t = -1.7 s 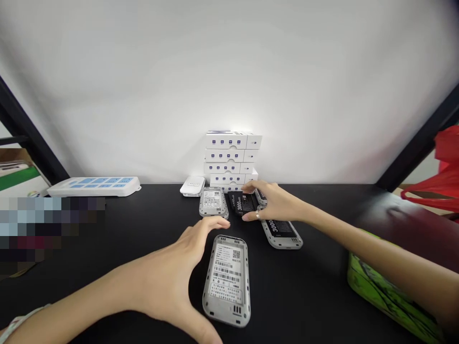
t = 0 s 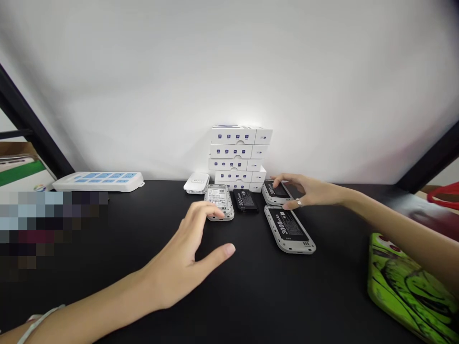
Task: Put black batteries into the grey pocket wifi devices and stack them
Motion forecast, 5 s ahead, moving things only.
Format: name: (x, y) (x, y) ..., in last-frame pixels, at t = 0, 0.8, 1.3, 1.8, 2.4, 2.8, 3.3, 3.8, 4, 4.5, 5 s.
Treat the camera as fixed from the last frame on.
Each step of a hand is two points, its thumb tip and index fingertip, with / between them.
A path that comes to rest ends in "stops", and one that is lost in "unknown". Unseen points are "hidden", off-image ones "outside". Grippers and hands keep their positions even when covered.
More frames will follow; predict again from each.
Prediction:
grey pocket wifi device: (219, 199) (233, 250) (238, 277) (241, 271) (249, 270) (295, 232) stops
grey pocket wifi device: hidden (220, 203) (220, 203) (220, 203) (220, 203) (220, 203) (221, 204) (235, 247) (246, 283) (244, 282) (241, 269)
black 3000mAh battery: (245, 199) (246, 198) (248, 206) (236, 248) (248, 264) (296, 229) stops
black 3000mAh battery: hidden hidden hidden (246, 201) (246, 201) (246, 201) (246, 201) (250, 201) (251, 201) (248, 210) (239, 251)
left hand: (230, 241)/(224, 218) (238, 295)/(229, 214) outside/(234, 230) (247, 338)/(222, 224) (249, 343)/(222, 222) (244, 274)/(224, 226) (228, 227)/(224, 179) (232, 282)/(232, 210) (239, 341)/(243, 241) outside/(238, 231) (249, 331)/(233, 223)
right hand: (283, 207)/(275, 191) (254, 221)/(246, 208) (249, 225)/(253, 199) (237, 275)/(232, 233) (266, 318)/(226, 237) (311, 265)/(278, 210) (306, 258)/(276, 206) (250, 218)/(243, 197) (251, 219)/(240, 194) (251, 225)/(240, 193) (247, 283)/(237, 235)

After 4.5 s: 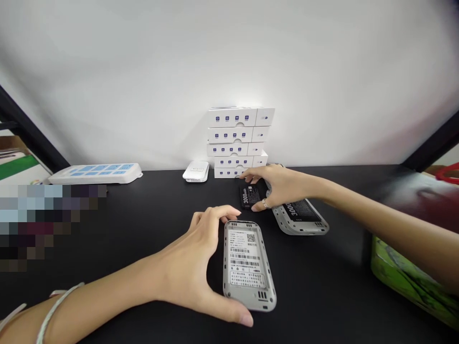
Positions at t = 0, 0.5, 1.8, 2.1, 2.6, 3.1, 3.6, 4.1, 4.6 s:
grey pocket wifi device: (301, 213) (301, 213) (301, 213) (301, 213) (273, 236) (246, 258) (246, 263) (243, 254) (239, 244)
grey pocket wifi device: (247, 265) (245, 252) (284, 169) (278, 171) stops
black 3000mAh battery: (301, 210) (301, 210) (301, 210) (301, 210) (273, 231) (245, 252) (244, 256) (240, 241) (251, 195)
black 3000mAh battery: (250, 195) (243, 236) (287, 167) (281, 169) stops
left hand: (250, 326)/(240, 216) (254, 309)/(235, 208) (259, 285)/(232, 207) (256, 286)/(232, 207) (254, 285)/(233, 208) (256, 315)/(237, 213) (250, 329)/(239, 211) (246, 299)/(230, 215) (246, 291)/(226, 204)
right hand: (254, 210)/(241, 178) (251, 265)/(239, 220) (288, 182)/(293, 165) (288, 175)/(280, 157) unknown

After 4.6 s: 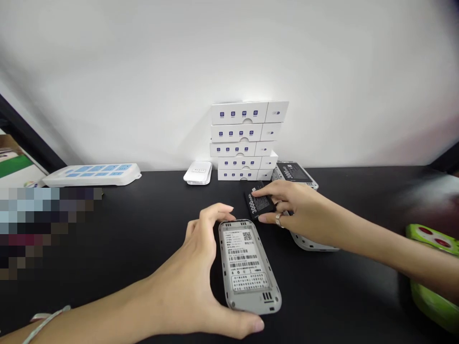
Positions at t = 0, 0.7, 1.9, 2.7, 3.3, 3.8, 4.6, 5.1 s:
grey pocket wifi device: (247, 265) (228, 216) (232, 197) stops
grey pocket wifi device: (296, 175) (296, 175) (296, 175) (296, 175) (296, 175) (296, 175) (296, 175) (306, 169)
grey pocket wifi device: (312, 241) (312, 241) (306, 223) (269, 285) (265, 277) (263, 277) (242, 211) (235, 189)
black 3000mAh battery: (260, 203) (258, 193) (258, 193) (258, 193) (258, 193) (258, 193) hidden hidden
black 3000mAh battery: (304, 214) (304, 214) (307, 220) (265, 277) (267, 269) (265, 202) (259, 187) (259, 187)
left hand: (257, 326)/(231, 214) (238, 241)/(220, 187) (247, 279)/(250, 233) outside/(250, 234) outside/(235, 226) outside/(236, 224) (240, 243)/(220, 183) (230, 207)/(216, 169)
right hand: (260, 215)/(251, 195) (273, 194)/(267, 190) (307, 251)/(297, 211) (285, 331)/(253, 264) (279, 292)/(253, 229) (262, 207)/(256, 199) (289, 174)/(281, 154) (296, 187)/(292, 147)

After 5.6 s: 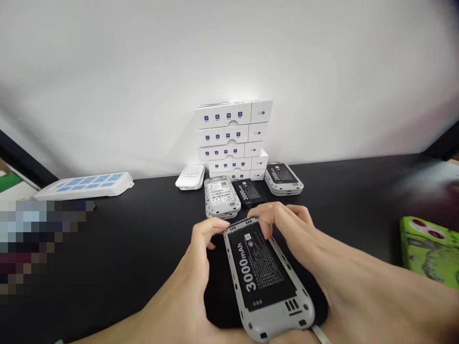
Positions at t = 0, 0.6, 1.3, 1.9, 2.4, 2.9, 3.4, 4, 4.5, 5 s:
grey pocket wifi device: (284, 177) (284, 177) (284, 177) (284, 177) (284, 177) (284, 177) (292, 174) (266, 292) (265, 290) (265, 286)
grey pocket wifi device: (267, 277) (263, 281) (268, 286) (266, 282) (267, 282) (249, 258) (223, 191) stops
black 3000mAh battery: (283, 173) (283, 173) (283, 173) (283, 173) (283, 173) (283, 173) (290, 171) (264, 282) (262, 277) (281, 207)
black 3000mAh battery: (263, 266) (262, 274) (268, 281) (259, 187) (252, 187) stops
left hand: (262, 333)/(227, 225) outside/(228, 227) (257, 336)/(233, 225) outside/(231, 227) (253, 341)/(241, 236) (238, 295)/(217, 212) (219, 208)/(207, 174) outside/(229, 221) outside/(227, 224) outside/(232, 231)
right hand: (283, 320)/(264, 255) outside/(252, 250) (285, 312)/(259, 263) (259, 193)/(256, 185) (254, 197)/(248, 189) (286, 196)/(271, 160) (287, 192)/(282, 152) outside/(253, 253) (272, 335)/(263, 257) (280, 206)/(275, 198)

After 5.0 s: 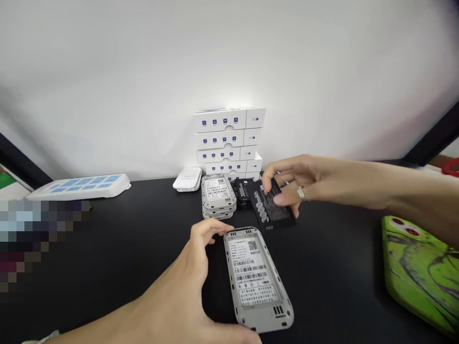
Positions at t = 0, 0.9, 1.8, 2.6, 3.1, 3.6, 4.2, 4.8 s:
grey pocket wifi device: (257, 277) (249, 268) (216, 186) stops
grey pocket wifi device: (276, 188) (276, 188) (276, 188) (276, 188) (278, 183) (275, 264) (247, 264) (249, 271)
black 3000mAh battery: (271, 204) (248, 187) stops
black 3000mAh battery: (276, 180) (276, 180) (276, 180) (276, 180) (275, 180) (272, 257) (246, 258) (248, 264)
left hand: outside/(227, 228) (240, 313)/(213, 225) (202, 212)/(187, 173) (186, 232)/(177, 188) (191, 253)/(179, 208) (250, 337)/(228, 230) (252, 320)/(223, 222) (255, 330)/(223, 225)
right hand: (271, 204)/(267, 197) (256, 197)/(250, 182) unknown

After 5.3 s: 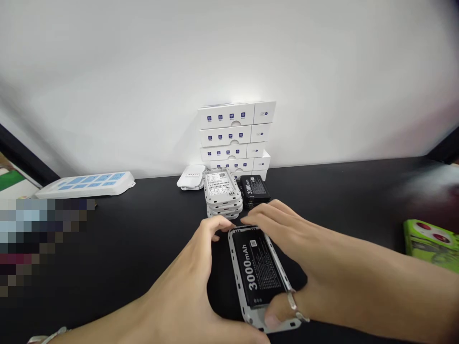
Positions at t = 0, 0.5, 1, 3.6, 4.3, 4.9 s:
grey pocket wifi device: (262, 278) (265, 286) (264, 281) (221, 179) stops
black 3000mAh battery: (258, 267) (264, 263) (262, 186) (256, 185) stops
left hand: outside/(232, 225) outside/(232, 225) outside/(233, 230) outside unknown
right hand: (270, 314)/(249, 255) (273, 269)/(250, 229) (266, 203)/(256, 188) (309, 221)/(312, 222) unknown

